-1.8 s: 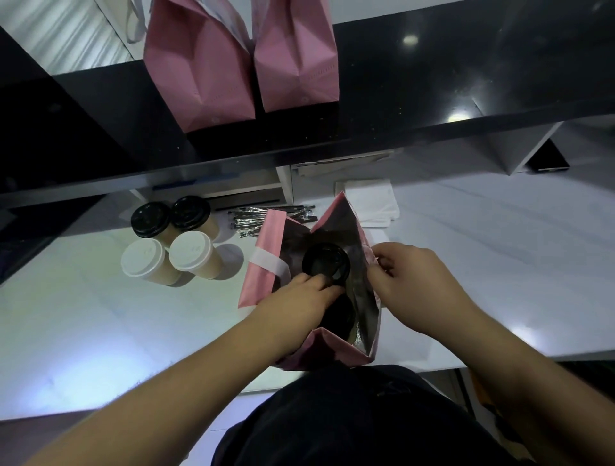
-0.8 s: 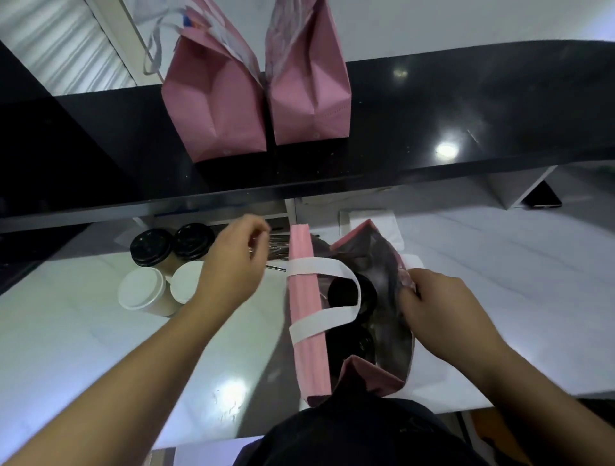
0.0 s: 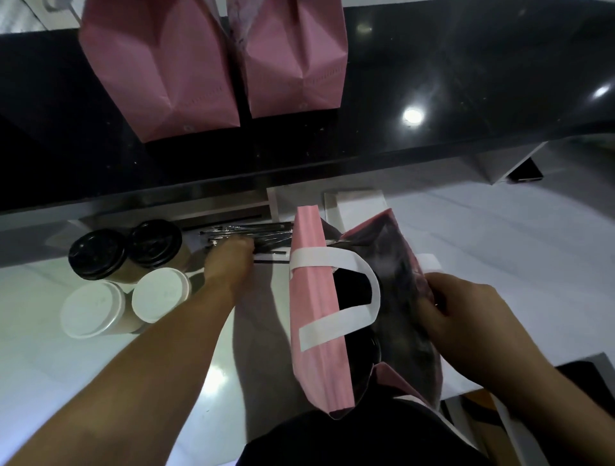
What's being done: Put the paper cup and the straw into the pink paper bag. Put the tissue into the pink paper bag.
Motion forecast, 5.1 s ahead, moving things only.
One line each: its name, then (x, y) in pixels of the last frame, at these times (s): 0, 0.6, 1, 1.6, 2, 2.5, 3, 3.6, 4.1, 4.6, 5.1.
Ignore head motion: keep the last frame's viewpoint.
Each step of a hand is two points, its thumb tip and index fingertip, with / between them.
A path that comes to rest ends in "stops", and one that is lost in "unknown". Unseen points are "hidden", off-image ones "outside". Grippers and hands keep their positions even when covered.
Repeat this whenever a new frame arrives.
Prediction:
pink paper bag with white handles: (363, 312) (366, 316) (367, 319) (369, 327) (374, 333) (378, 336) (364, 333) (345, 346) (356, 347) (354, 337) (350, 321)
wrapped straws: hidden (243, 240) (247, 255) (355, 332) hidden hidden hidden hidden hidden hidden hidden
left hand: (237, 257)/(245, 254) (234, 257)/(244, 250) (241, 270)/(243, 281) (344, 356)/(355, 338) (395, 310)/(385, 316) (347, 300)/(335, 293) (352, 377)/(315, 366) (271, 278)/(283, 291) (292, 267)/(296, 271) (292, 271)/(298, 271) (281, 262)/(291, 264)
right hand: (414, 286)/(424, 314) (426, 296)/(439, 324) (427, 297)/(435, 324) (429, 295)/(440, 319) (428, 297)/(441, 321) (421, 286)/(431, 283) (386, 244)/(374, 226) (411, 285)/(417, 305) (432, 325)/(432, 342) (394, 229)/(385, 226) (356, 230)/(355, 224)

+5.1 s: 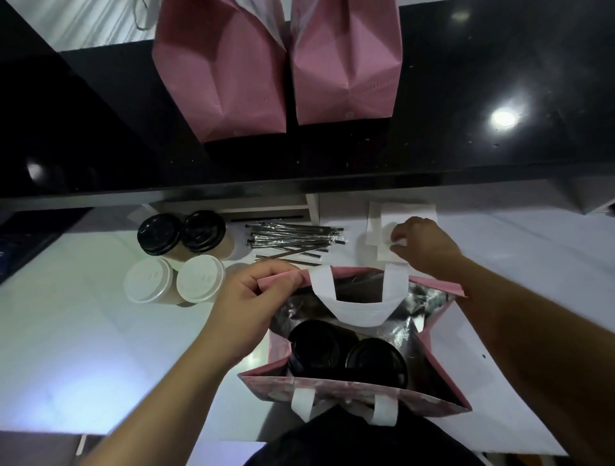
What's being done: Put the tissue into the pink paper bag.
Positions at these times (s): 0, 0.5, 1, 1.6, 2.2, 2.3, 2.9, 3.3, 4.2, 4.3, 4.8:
pink paper bag with white handles: (354, 344) (354, 338) (352, 340) (357, 355) (342, 357) (342, 360) (347, 383) (351, 395) (357, 376) (356, 377) (358, 372)
white tissue: (402, 229) (402, 237) (432, 229) (392, 344) (326, 352) (333, 346) (347, 361) (347, 361) hidden hidden hidden
left hand: (295, 272)/(305, 274) (293, 271)/(304, 272) (293, 263)/(302, 266) (296, 251)/(307, 261) (300, 256)/(308, 266) (300, 258)/(308, 268) (286, 295)/(291, 277) (273, 396)/(286, 348) (282, 343)/(282, 317) (282, 343)/(287, 323) (278, 348)/(293, 337)
right hand: (395, 245)/(396, 239) (408, 225)/(404, 228) (462, 218)/(455, 218) (414, 308)/(405, 299) (330, 357)/(328, 358) (331, 368)/(331, 370) (444, 406)/(443, 356) (423, 415)/(419, 376) (417, 362)/(434, 316) (418, 361)/(435, 328) (430, 354)/(438, 339)

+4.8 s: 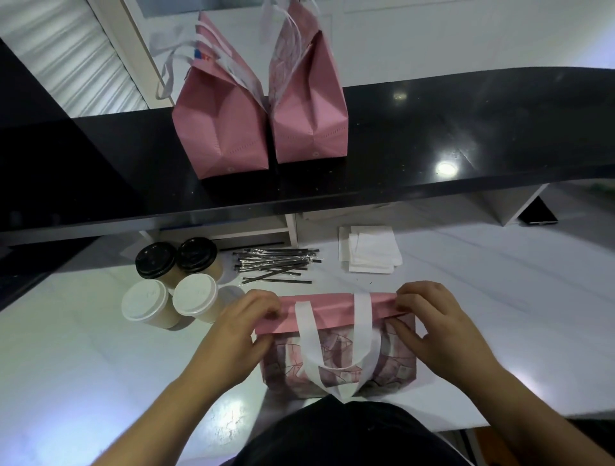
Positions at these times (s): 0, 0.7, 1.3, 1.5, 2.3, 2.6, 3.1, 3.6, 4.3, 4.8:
pink paper bag with white handles: (338, 343) (337, 344) (339, 346) (340, 346) (339, 341) (341, 342) (339, 342) (419, 314) (459, 111) (393, 85)
left hand: (270, 336)/(283, 317) (290, 329)/(291, 324) (324, 318)/(337, 302) (325, 317)/(333, 311) (272, 318)/(278, 308) (276, 315)/(280, 307) (283, 305)/(289, 293) (346, 283)/(345, 268) (471, 145)/(448, 106) (406, 108)/(382, 81)
right hand: (393, 321)/(397, 308) (377, 325)/(373, 315) (341, 316)/(338, 306) (343, 314)/(338, 311) (403, 316)/(400, 311) (405, 320)/(404, 315) (386, 322)/(372, 316) (469, 258)/(484, 284) outside/(529, 19) (425, 7)/(425, 7)

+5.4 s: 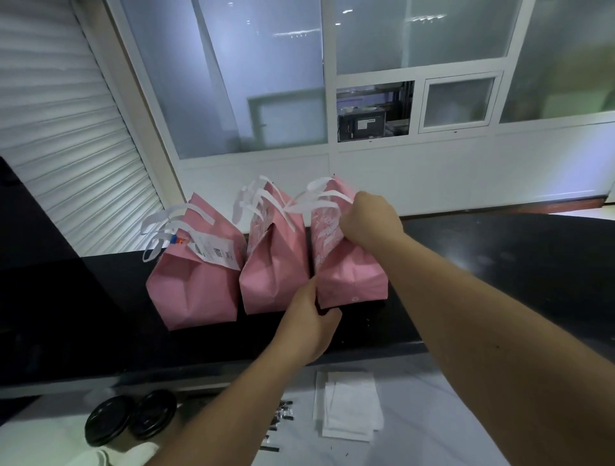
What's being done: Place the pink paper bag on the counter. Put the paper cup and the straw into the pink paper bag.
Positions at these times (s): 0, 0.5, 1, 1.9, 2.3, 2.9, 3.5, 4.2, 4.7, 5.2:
left hand: (335, 309)/(344, 276) (352, 338)/(336, 298) outside/(411, 409) unknown
right hand: (345, 204)/(357, 215) (374, 259)/(384, 247) outside/(493, 441) unknown

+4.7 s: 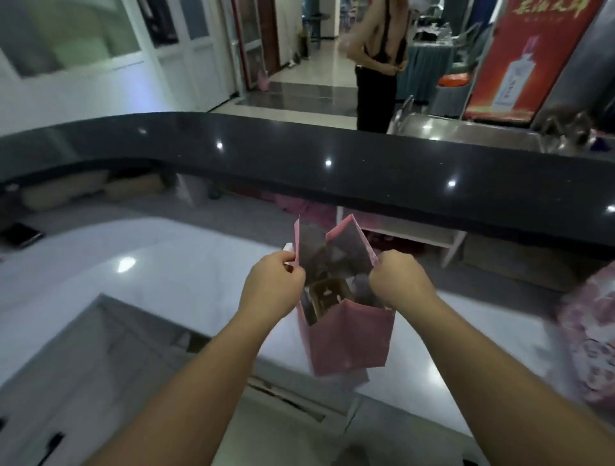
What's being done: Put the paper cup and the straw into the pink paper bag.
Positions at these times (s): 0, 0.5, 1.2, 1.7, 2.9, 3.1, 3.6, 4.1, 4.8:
pink paper bag with white handles: (344, 300) (155, 347) outside outside outside outside outside outside outside
left hand: (297, 263)/(305, 267) (27, 343)/(49, 357) outside outside outside outside outside outside outside
right hand: (383, 277)/(377, 278) (139, 319)/(154, 323) outside outside outside outside outside outside outside

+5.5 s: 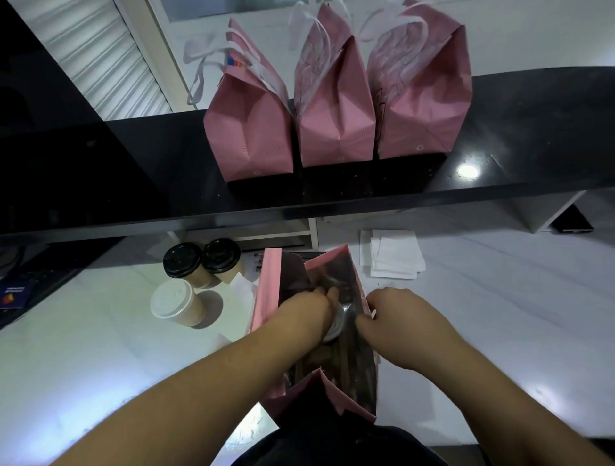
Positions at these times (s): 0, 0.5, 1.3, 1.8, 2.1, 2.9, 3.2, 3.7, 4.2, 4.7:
pink paper bag with white handles: (317, 336) (312, 339) (318, 336) (317, 335) (325, 350) (328, 339) (325, 343) (319, 343) (340, 341) (342, 336)
paper cup with white lid: (177, 303) (177, 303) (179, 296) (168, 243) (303, 288) (341, 369) (342, 384) (344, 387) (340, 370) (340, 370)
left hand: (319, 339)/(330, 289) (325, 266)/(329, 263) (193, 309)/(165, 296) (172, 273)/(126, 204) (298, 330)/(305, 236) (320, 354)/(347, 328) (333, 361)/(348, 348) (340, 370)/(352, 350) (255, 254)/(262, 254) (264, 286)/(276, 277)
right hand: (358, 307)/(368, 325) (361, 297)/(370, 324) (338, 299)/(354, 323) (347, 299)/(358, 323) (358, 307)/(365, 326) (385, 318)/(388, 335) (380, 332)/(385, 340) (379, 318)/(387, 338) (391, 309)/(399, 332) (383, 313)/(394, 340)

